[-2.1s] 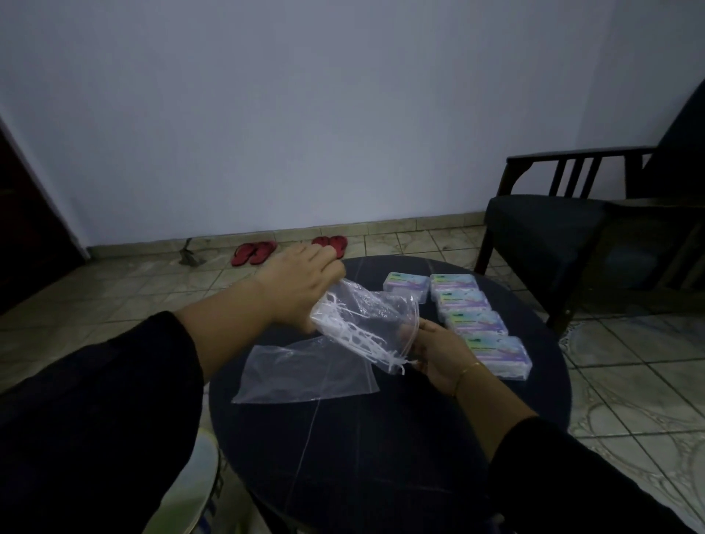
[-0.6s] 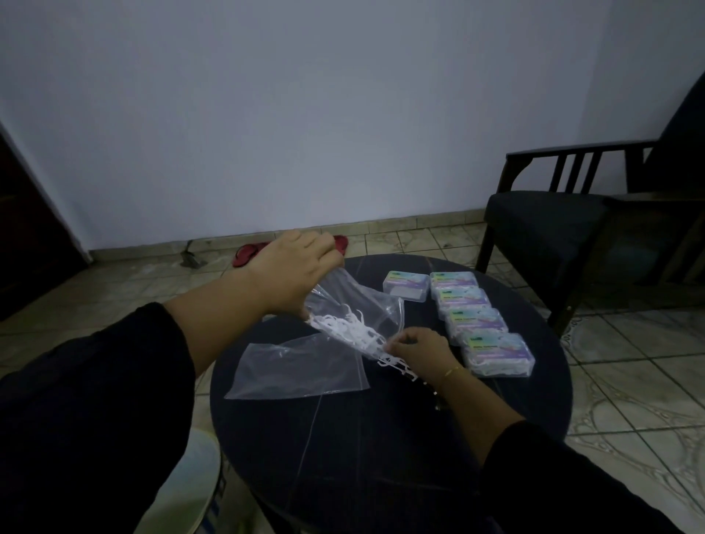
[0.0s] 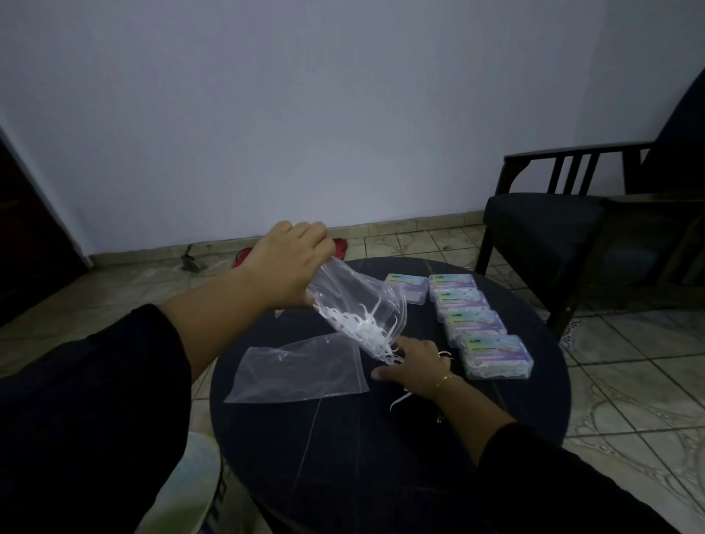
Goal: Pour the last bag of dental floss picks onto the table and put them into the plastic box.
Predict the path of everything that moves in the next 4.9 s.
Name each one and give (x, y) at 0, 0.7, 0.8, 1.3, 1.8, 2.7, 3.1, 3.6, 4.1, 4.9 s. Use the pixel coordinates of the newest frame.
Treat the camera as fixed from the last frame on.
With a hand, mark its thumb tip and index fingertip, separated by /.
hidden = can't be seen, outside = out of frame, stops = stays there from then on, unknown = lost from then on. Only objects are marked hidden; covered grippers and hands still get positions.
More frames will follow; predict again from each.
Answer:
bunch of white floss picks: (363, 330) (360, 336) (357, 339) (367, 341) (379, 357) (398, 369) (397, 370) (400, 364) stops
left hand: (329, 296)/(329, 249) (311, 302)/(305, 254) (305, 305)/(299, 260) (310, 301)/(308, 260) (299, 272)/(339, 248) (312, 292)/(317, 250) (308, 293)/(317, 254) (309, 293)/(314, 251) (311, 308)/(322, 266) (307, 310)/(318, 268)
right hand: (371, 370)/(383, 349) (367, 368)/(386, 321) (366, 361)/(377, 327) (366, 365)/(380, 332) (386, 360)/(389, 343) (381, 358)/(399, 318) (394, 342)/(393, 344) (377, 347)/(381, 347) (386, 332)/(392, 331) (393, 333)/(411, 368)

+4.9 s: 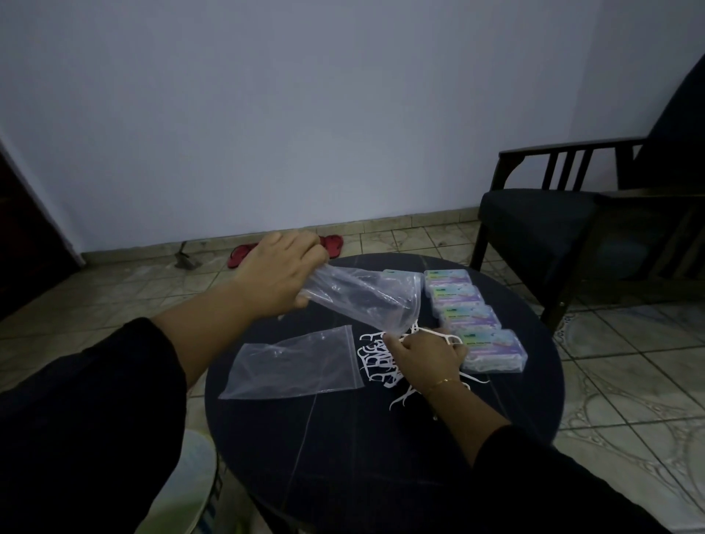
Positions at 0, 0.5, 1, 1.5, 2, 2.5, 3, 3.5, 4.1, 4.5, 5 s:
clear zip bag: (362, 296) (320, 344) (309, 350) (310, 328) (304, 323) (286, 322) (259, 343) stops
clear zip bag: (293, 366) (293, 366) (287, 381) (298, 360) (303, 358) (288, 355) (242, 378) stops
clear plastic box with hinged lid: (403, 282) (403, 282) (403, 282) (394, 282) (375, 300) (343, 292) (317, 368) (313, 370) (317, 362) stops
left hand: (302, 306)/(313, 264) (278, 355)/(295, 307) (313, 374)/(305, 301) (317, 372)/(325, 301) (306, 369)/(306, 308) (317, 371)/(309, 307) (319, 390)/(278, 334) (317, 386)/(272, 336) (317, 387)/(286, 350) (321, 392)/(293, 350) (411, 364)/(386, 343)
right hand: (389, 328)/(407, 363) (367, 326)/(374, 358) (373, 318)/(385, 332) (388, 300)/(393, 271) (374, 303)/(371, 287) (349, 308)/(346, 292) (325, 406)/(321, 378) (310, 351)/(309, 345) (325, 326)/(315, 310) (381, 327)/(373, 322) (434, 376)/(434, 356)

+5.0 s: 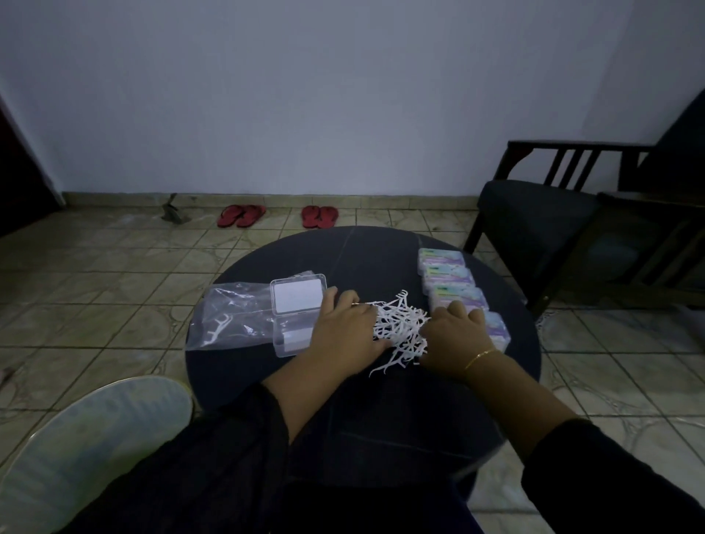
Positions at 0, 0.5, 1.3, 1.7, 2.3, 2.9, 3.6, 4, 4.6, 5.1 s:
left hand: (398, 334)/(375, 312) (384, 326)/(378, 320) (339, 296)/(344, 293) (304, 314)/(312, 303) (293, 327)/(270, 286) (301, 327)/(309, 324) (305, 332)/(309, 312) (335, 327)/(335, 314) (399, 346)/(379, 328) (388, 333)/(379, 327)
right hand: (418, 348)/(420, 330) (414, 343)/(415, 339) (403, 291)/(402, 291) (375, 284)/(374, 288) (315, 303)/(311, 306) (342, 324)/(334, 321) (324, 305)/(321, 314) (394, 329)/(385, 313) (407, 342)/(405, 313) (409, 323)/(407, 320)

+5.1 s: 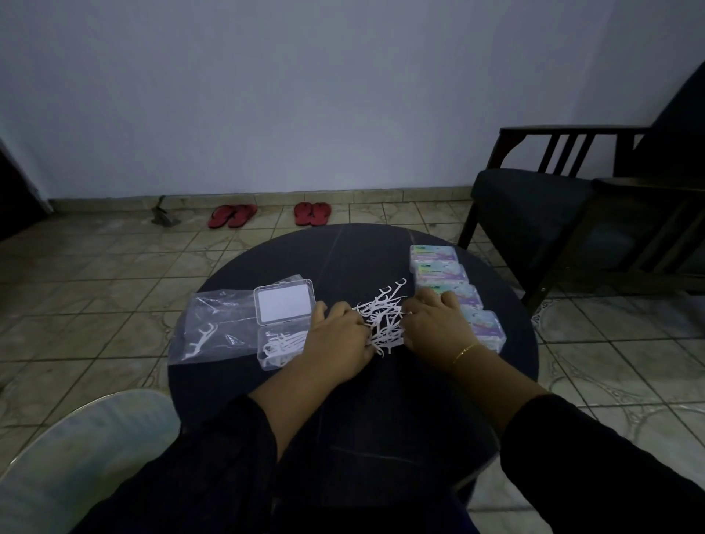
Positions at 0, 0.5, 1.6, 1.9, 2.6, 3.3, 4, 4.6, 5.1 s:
left hand: (378, 338)/(370, 331) (373, 330)/(367, 332) (296, 340)/(290, 322) (280, 342)/(266, 318) (256, 350)/(268, 331) (273, 343)/(267, 327) (263, 344)/(270, 328) (366, 343)/(354, 314) (380, 329)/(364, 305)
right hand: (400, 327)/(399, 322) (410, 288)/(410, 290) (343, 287)/(352, 320) (305, 306)/(313, 336) (317, 327)/(318, 315) (319, 339)/(320, 332) (295, 358)/(301, 346) (394, 341)/(397, 303) (401, 320)/(404, 315)

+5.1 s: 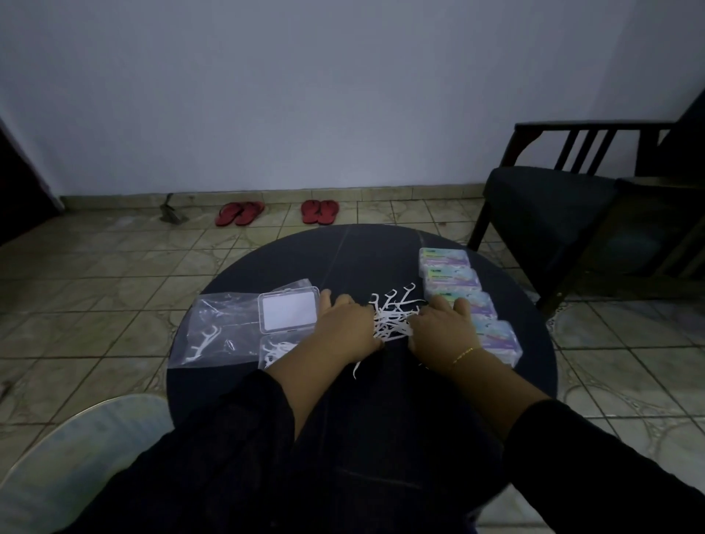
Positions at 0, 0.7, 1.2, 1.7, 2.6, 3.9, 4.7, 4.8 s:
left hand: (386, 338)/(369, 311) (369, 304)/(368, 313) (310, 299)/(307, 284) (273, 338)/(276, 324) (270, 357)/(273, 328) (278, 370)/(288, 340) stops
right hand: (408, 329)/(412, 323) (419, 306)/(421, 321) (381, 307)/(381, 315) (356, 316)/(358, 325) (295, 348)/(310, 323) (332, 325)/(322, 319) (315, 333)/(317, 333) (319, 330)/(319, 332)

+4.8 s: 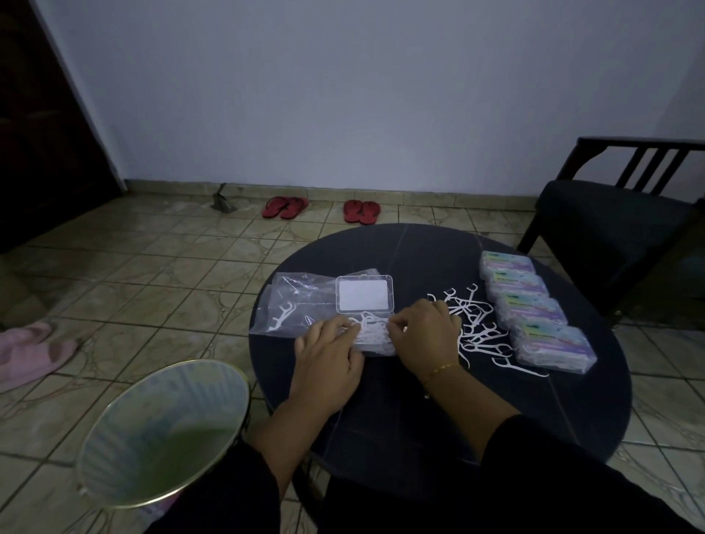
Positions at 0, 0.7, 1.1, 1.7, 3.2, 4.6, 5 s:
left hand: (355, 346)/(360, 319) (353, 345)/(357, 335) (352, 346)/(353, 325) (372, 346)/(375, 315) (351, 323)/(348, 310) (422, 339)/(424, 338) (423, 339)/(420, 334)
right hand: (393, 316)/(390, 318) (381, 319)/(378, 309) (405, 316)/(396, 304) (461, 340)/(447, 321) (404, 308)/(402, 306) (469, 340)/(469, 317) (470, 347)/(469, 335)

